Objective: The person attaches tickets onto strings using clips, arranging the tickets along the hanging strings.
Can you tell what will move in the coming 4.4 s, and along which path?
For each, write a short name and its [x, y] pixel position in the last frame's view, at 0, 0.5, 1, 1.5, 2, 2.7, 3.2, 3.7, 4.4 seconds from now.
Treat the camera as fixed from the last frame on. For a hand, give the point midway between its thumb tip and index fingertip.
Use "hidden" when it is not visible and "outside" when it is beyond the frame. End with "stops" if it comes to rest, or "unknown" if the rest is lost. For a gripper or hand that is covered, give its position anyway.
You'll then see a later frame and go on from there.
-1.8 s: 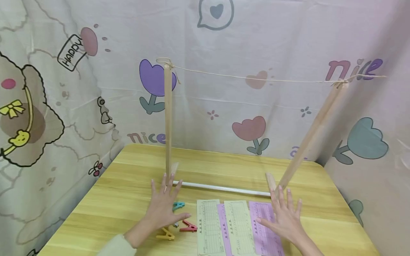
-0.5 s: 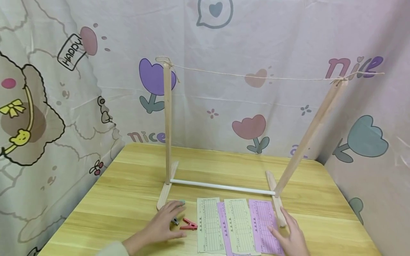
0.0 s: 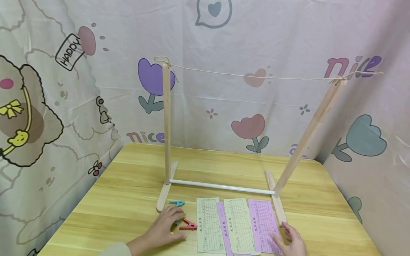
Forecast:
purple paper ticket: [264, 226] [264, 226] [265, 226] [263, 227] [262, 226] [262, 226] [262, 225] [264, 216] [268, 194]
red clothespin clip: [189, 225] [189, 225] [189, 225] [189, 225] [189, 225] [187, 222] [187, 215] [186, 205] [185, 192]
left hand: [182, 228] [181, 229] [181, 227] [180, 228] [179, 227] [180, 226] [181, 219] [180, 208] [180, 192]
right hand: [275, 232] [274, 237] [276, 239] [275, 237] [273, 238] [272, 235] [273, 232] [276, 223] [279, 201]

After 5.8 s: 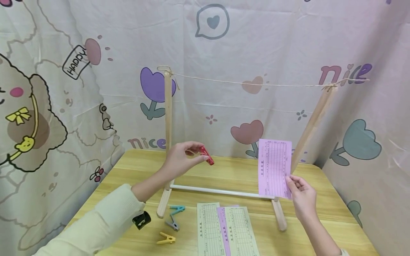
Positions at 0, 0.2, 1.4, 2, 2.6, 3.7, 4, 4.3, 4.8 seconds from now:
purple paper ticket: [275, 169] [276, 165] [285, 136] [291, 128] [289, 125] stops
red clothespin clip: [207, 156] [212, 151] [245, 109] [271, 76] [291, 68] [297, 80] [299, 82] [296, 82] [293, 83]
left hand: [201, 154] [207, 149] [243, 104] [270, 68] [292, 64] [300, 77] [301, 78] [299, 77] [295, 76]
right hand: [284, 178] [284, 175] [294, 147] [299, 139] [298, 136] [298, 133] stops

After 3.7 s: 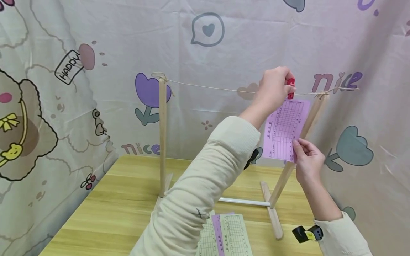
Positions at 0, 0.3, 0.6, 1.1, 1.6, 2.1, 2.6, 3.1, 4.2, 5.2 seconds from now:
red clothespin clip: [291, 88] [292, 91] [290, 90] [287, 91] [290, 92] [298, 92] [295, 93] [293, 98] stops
left hand: [293, 85] [295, 86] [292, 86] [289, 84] [292, 86] [301, 88] [298, 91] [294, 93] [248, 107] [203, 148]
right hand: [293, 140] [294, 139] [294, 139] [294, 139] [295, 136] [296, 137] [295, 136] [294, 144] [280, 177] [263, 204]

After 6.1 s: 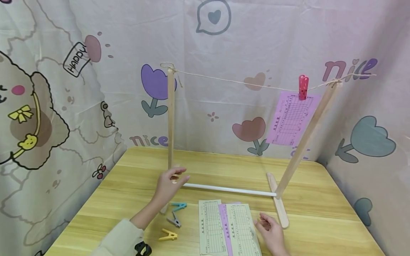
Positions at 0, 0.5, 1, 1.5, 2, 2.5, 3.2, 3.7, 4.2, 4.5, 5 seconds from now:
pale green paper ticket: [243, 230] [243, 230] [241, 227] [242, 227] [246, 226] [248, 226] stops
yellow clothespin clip: [169, 235] [169, 235] [169, 235] [169, 235] [169, 235] [169, 235] [170, 235] [170, 235] [170, 230] [169, 227] [167, 221]
purple paper ticket: [226, 230] [226, 230] [226, 230] [226, 230] [231, 228] [234, 227] stops
left hand: [184, 175] [174, 192] [166, 213] [163, 227] [163, 231] [163, 235] [163, 236] [163, 238] [163, 233] [163, 230] [163, 222]
right hand: [255, 220] [253, 227] [249, 231] [249, 232] [254, 228] [257, 227] [256, 229] [256, 228] [257, 225] [257, 224] [257, 220]

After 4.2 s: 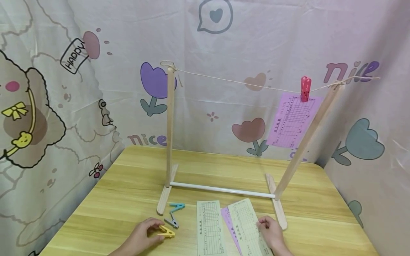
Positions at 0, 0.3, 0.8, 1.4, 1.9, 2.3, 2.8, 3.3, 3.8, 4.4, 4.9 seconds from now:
pale green paper ticket: [249, 228] [248, 227] [248, 225] [247, 217] [246, 208] [247, 198] [246, 187] [246, 172] [247, 156] [252, 140] [255, 125]
yellow clothespin clip: [167, 232] [166, 228] [165, 222] [170, 207] [174, 191] [183, 173] [190, 156] [199, 140] [207, 125] [233, 106] [244, 84]
left hand: [160, 234] [160, 231] [160, 224] [165, 208] [168, 192] [177, 175] [184, 156] [195, 140] [205, 123] [232, 103] [243, 81]
right hand: [255, 227] [255, 226] [255, 222] [255, 214] [254, 205] [255, 197] [255, 185] [255, 171] [258, 155] [263, 138] [267, 125]

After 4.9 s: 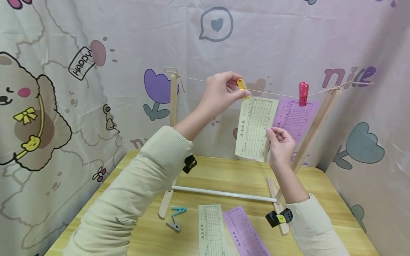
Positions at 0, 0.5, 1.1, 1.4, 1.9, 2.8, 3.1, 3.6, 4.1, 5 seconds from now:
yellow clothespin clip: [243, 89] [260, 80] [261, 87] [257, 91] [257, 92] stops
left hand: [243, 86] [260, 77] [261, 84] [258, 87] [258, 86] [258, 87] [241, 92] [205, 120] [185, 160] [169, 206]
right hand: [266, 128] [267, 127] [267, 126] [266, 126] [268, 126] [269, 131] [270, 141] [264, 164] [256, 186] [251, 219]

